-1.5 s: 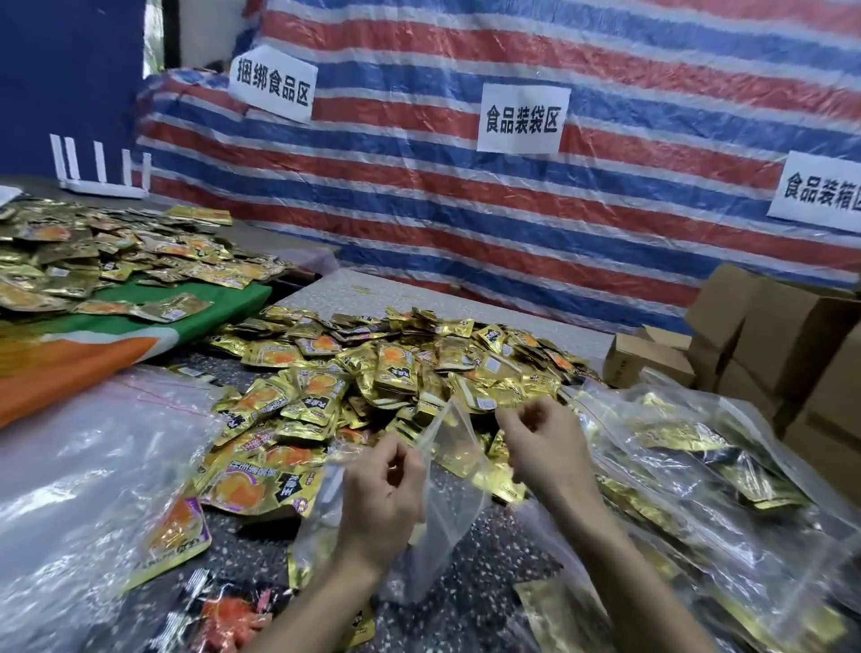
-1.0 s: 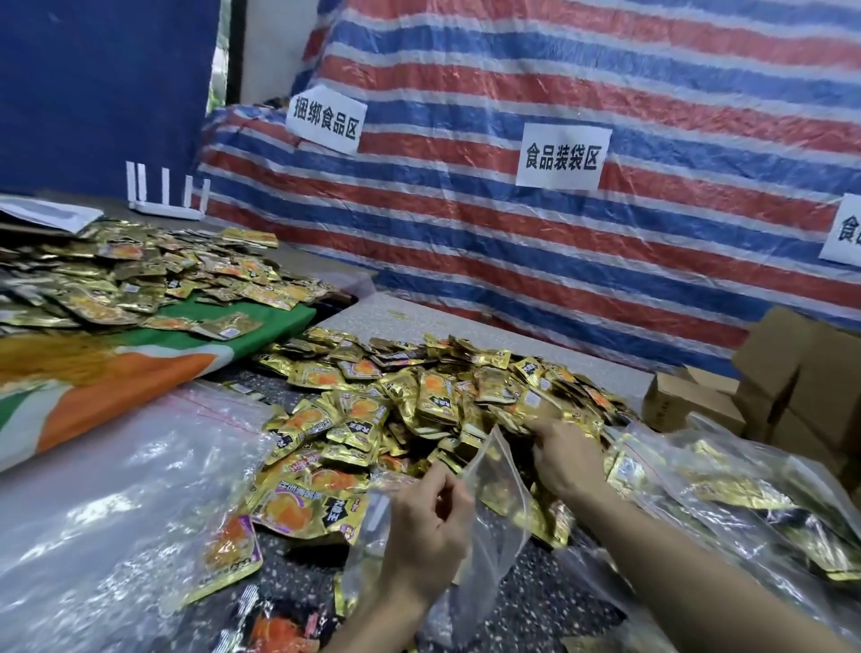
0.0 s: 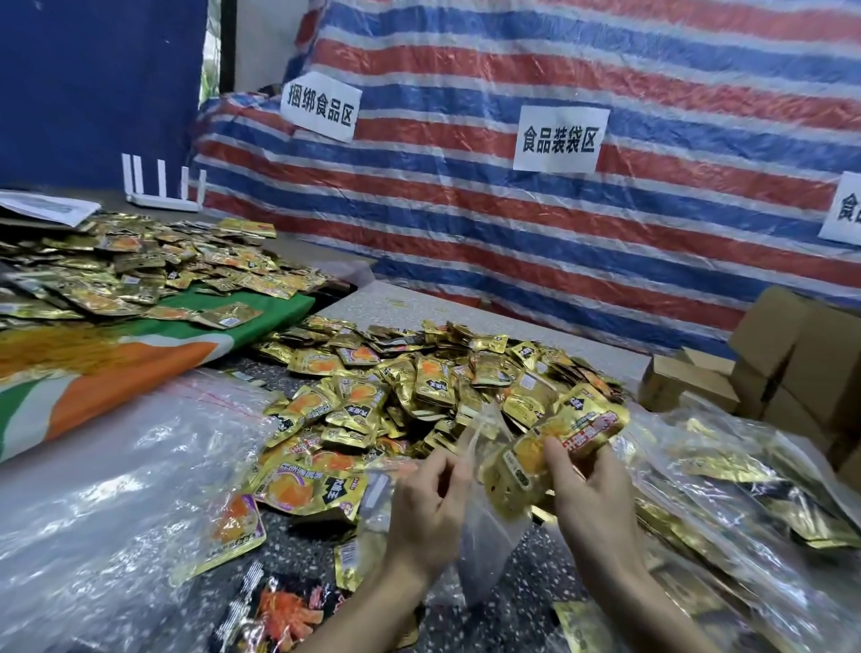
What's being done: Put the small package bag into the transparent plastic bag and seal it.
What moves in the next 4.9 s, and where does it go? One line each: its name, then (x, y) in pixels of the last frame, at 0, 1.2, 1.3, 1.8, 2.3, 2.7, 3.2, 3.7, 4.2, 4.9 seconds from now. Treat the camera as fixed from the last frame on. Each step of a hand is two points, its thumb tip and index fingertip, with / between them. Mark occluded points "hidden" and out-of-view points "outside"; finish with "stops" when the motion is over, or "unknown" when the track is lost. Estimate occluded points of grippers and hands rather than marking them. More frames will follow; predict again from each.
transparent zip bag: (478, 518) (486, 498) (479, 495) (483, 496) (492, 500) (505, 519) (510, 514) (536, 510) (573, 506) (628, 576)
bunch of gold snack packets: (554, 447) (476, 552) (470, 549) (475, 548) (479, 544) (494, 566) (496, 556) (514, 545) (528, 532) (556, 585)
bunch of gold snack packets: hidden (550, 469) (541, 464) (536, 450) (524, 393) (494, 506) (493, 537) (505, 531) (521, 514) (545, 569)
left hand: (463, 460)/(469, 489) (441, 439)/(449, 458) (440, 438)/(448, 456) (442, 440)/(451, 457) (443, 439)/(450, 458) (468, 454)/(478, 471) (458, 438)/(470, 465) (459, 433)/(482, 430) (479, 398)/(493, 391) (513, 425)/(530, 431)
right hand: (541, 434)/(543, 451) (562, 506)/(509, 453) (557, 506)/(509, 451) (529, 451)/(512, 431) (551, 386)/(536, 406) (492, 464)/(506, 432) (514, 492)/(509, 505) (589, 485)/(585, 478) (651, 478)/(655, 468) (534, 425)/(529, 422)

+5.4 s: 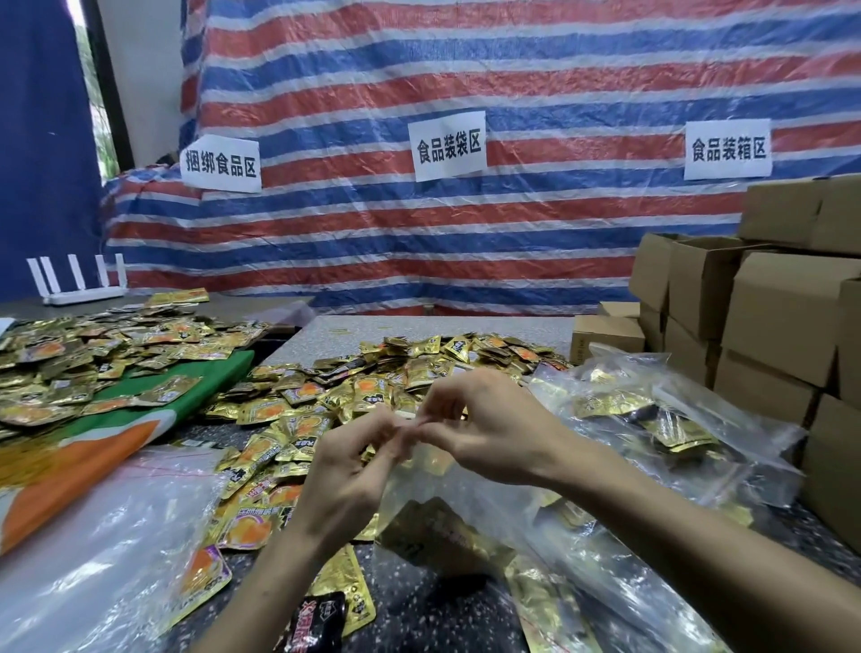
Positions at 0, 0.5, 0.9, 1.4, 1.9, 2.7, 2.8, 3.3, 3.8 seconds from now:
transparent zip bag: (451, 509) (464, 490) (469, 489) (491, 484) (576, 269) (631, 385) stops
bunch of gold snack packets: (441, 539) (446, 537) (447, 534) (471, 529) (569, 298) hidden hidden hidden hidden
bunch of gold snack packets: (433, 529) (436, 527) (438, 524) (462, 519) (564, 287) hidden hidden hidden hidden
transparent zip bag: hidden hidden hidden hidden hidden hidden hidden (99, 553) (119, 574)
left hand: (413, 428)/(426, 442) (393, 417)/(410, 433) (390, 418)/(404, 435) (467, 405)/(485, 420) (513, 403)/(510, 368) (405, 437)/(401, 419) (374, 457)/(368, 441) (193, 528)/(183, 544) (152, 518)/(153, 492)
right hand: (402, 425)/(412, 427) (495, 437)/(501, 441) (549, 454)/(562, 467) (478, 524)/(477, 453) (606, 272)/(607, 286) (450, 443)/(455, 420) (407, 483)/(412, 456) (401, 492)/(396, 482) (406, 492)/(401, 484)

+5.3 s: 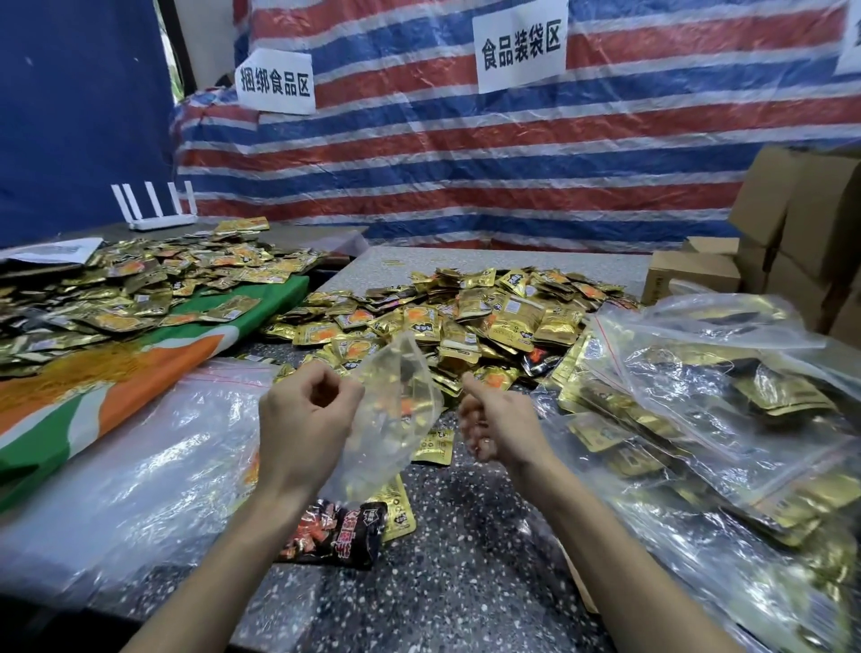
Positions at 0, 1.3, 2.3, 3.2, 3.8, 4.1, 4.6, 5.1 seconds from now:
transparent zip bag: (387, 417) (421, 431) (447, 392) (481, 394) (486, 401) (494, 393) (495, 396) (489, 399)
bunch of gold snack packets: hidden (479, 331) (440, 435) (492, 427) (502, 439) (507, 439) (506, 446) (504, 446)
bunch of gold snack packets: hidden hidden hidden hidden hidden hidden (398, 325) (394, 252)
left hand: (352, 379)/(348, 406) (386, 375)/(396, 406) (415, 292)/(429, 324) (386, 389)/(390, 383) (461, 400)/(440, 391) (435, 370)/(429, 347) (381, 327)/(385, 308) (342, 200)/(354, 222)
right hand: (459, 380)/(457, 417) (503, 298)/(504, 296) (523, 356)/(499, 362) (536, 322)/(528, 329) (527, 340)/(522, 348) (548, 329)/(542, 338) (541, 326)/(532, 336) (529, 326)/(522, 336)

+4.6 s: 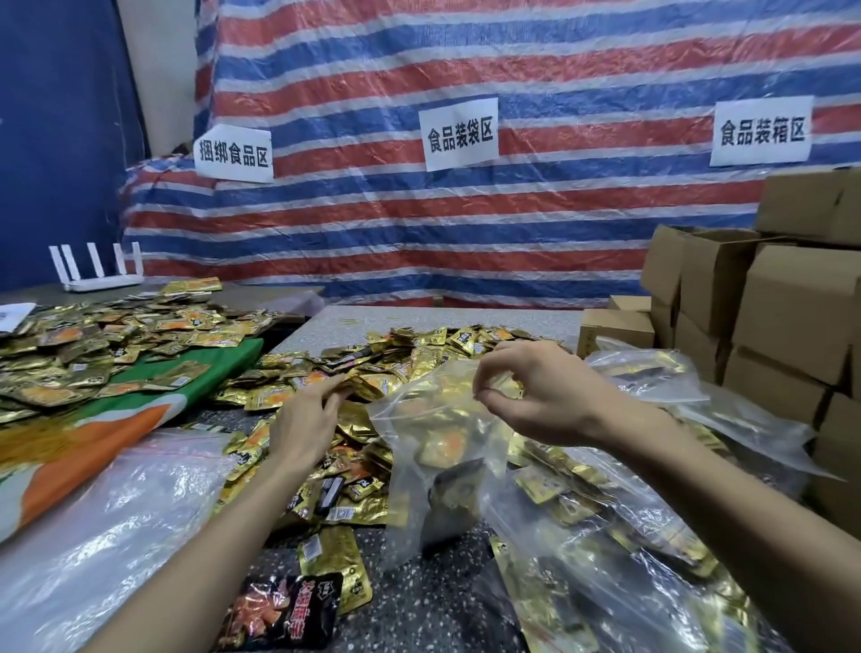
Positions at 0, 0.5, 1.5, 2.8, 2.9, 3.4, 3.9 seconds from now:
transparent zip bag: (441, 455) (436, 458) (435, 469) (422, 466) (414, 478) (412, 496) (416, 493)
bunch of gold snack packets: (453, 502) (451, 502) (446, 512) (426, 518) (420, 524) (423, 528) (424, 533)
bunch of gold snack packets: (352, 388) (348, 326) (431, 483) (422, 507) (416, 513) (418, 517) (420, 522)
left hand: (336, 391)/(340, 371) (300, 283)/(311, 300) (439, 343)/(422, 387) (356, 397)/(342, 380) (366, 395)/(350, 377) (372, 402)/(357, 388) (376, 411)/(383, 426)
right hand: (478, 389)/(472, 398) (468, 390)/(463, 398) (453, 400)/(452, 409) (493, 397)/(482, 366) (438, 404)/(438, 351) (381, 403)/(381, 406) (399, 416)/(405, 419)

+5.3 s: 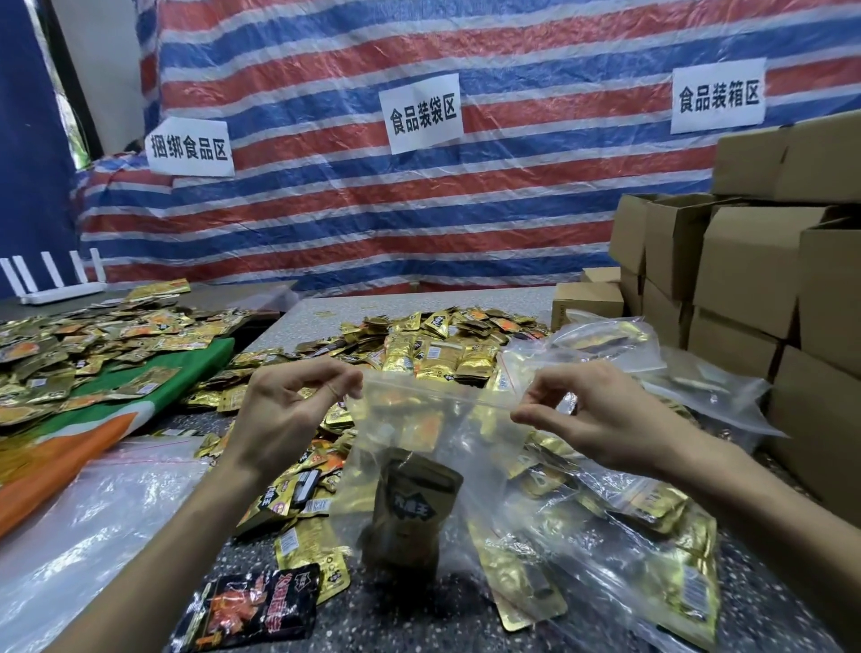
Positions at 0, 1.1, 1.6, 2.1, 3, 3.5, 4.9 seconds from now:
transparent zip bag: (420, 464) (477, 434) (453, 436) stops
bunch of gold snack packets: (410, 518) (467, 456) (457, 450) stops
bunch of gold snack packets: (410, 508) (467, 452) (455, 447) stops
transparent zip bag: hidden hidden (19, 587) (101, 553) (327, 491) (334, 494) (384, 434)
left hand: (353, 376)/(364, 388) (458, 377)/(461, 386) (202, 475)/(195, 476) (140, 477)/(150, 491) (363, 538)/(385, 509) (367, 483)/(365, 514) (299, 445)/(266, 444)
right hand: (509, 413)/(523, 423) (507, 365)/(526, 363) (346, 485)/(354, 496) (370, 477)/(367, 466) (391, 487)/(390, 496) (386, 484)/(393, 492) (406, 411)/(401, 424)

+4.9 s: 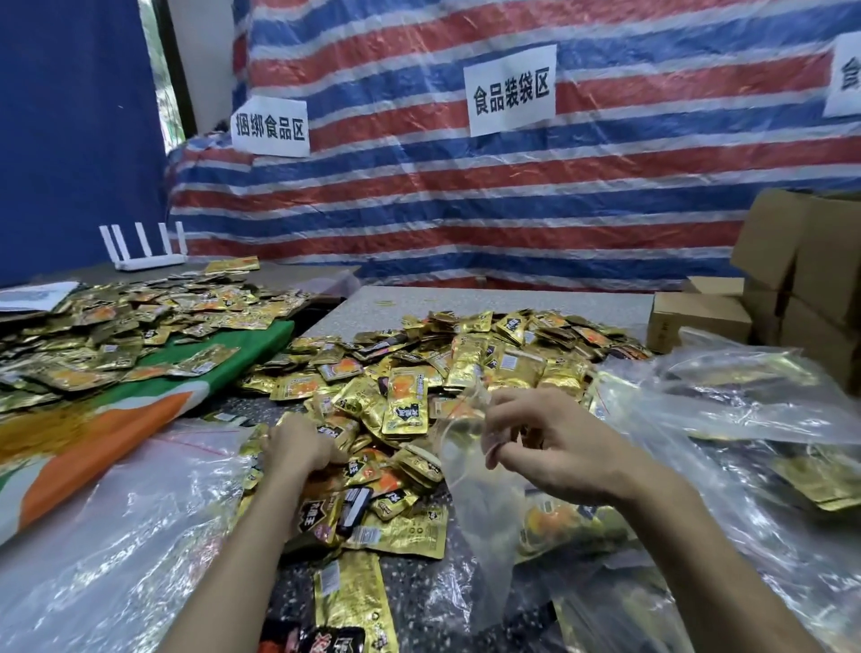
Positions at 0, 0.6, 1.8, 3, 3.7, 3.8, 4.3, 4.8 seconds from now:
transparent zip bag: (482, 509) (474, 509) (433, 462) (453, 432) (462, 432) (458, 432) (460, 451) (456, 473)
bunch of gold snack packets: (330, 434) (320, 370) (453, 386) (460, 477) (463, 477) (460, 477) (460, 481) (454, 492)
bunch of gold snack packets: hidden hidden hidden (411, 461) (350, 305) (342, 274) (415, 317) (452, 363)
left hand: (351, 453)/(316, 448) (317, 387)/(319, 335) (444, 404)/(479, 358) (429, 446)/(407, 441) (323, 272)/(300, 269) (298, 223)/(274, 207) (427, 268)/(404, 221) (467, 329)/(430, 318)
right hand: (494, 451)/(485, 469) (482, 456)/(470, 472) (465, 435)/(465, 433) (497, 395)/(500, 402) (495, 397)/(493, 398) (492, 400)/(492, 394) (488, 395)/(490, 395) (458, 414)/(455, 407)

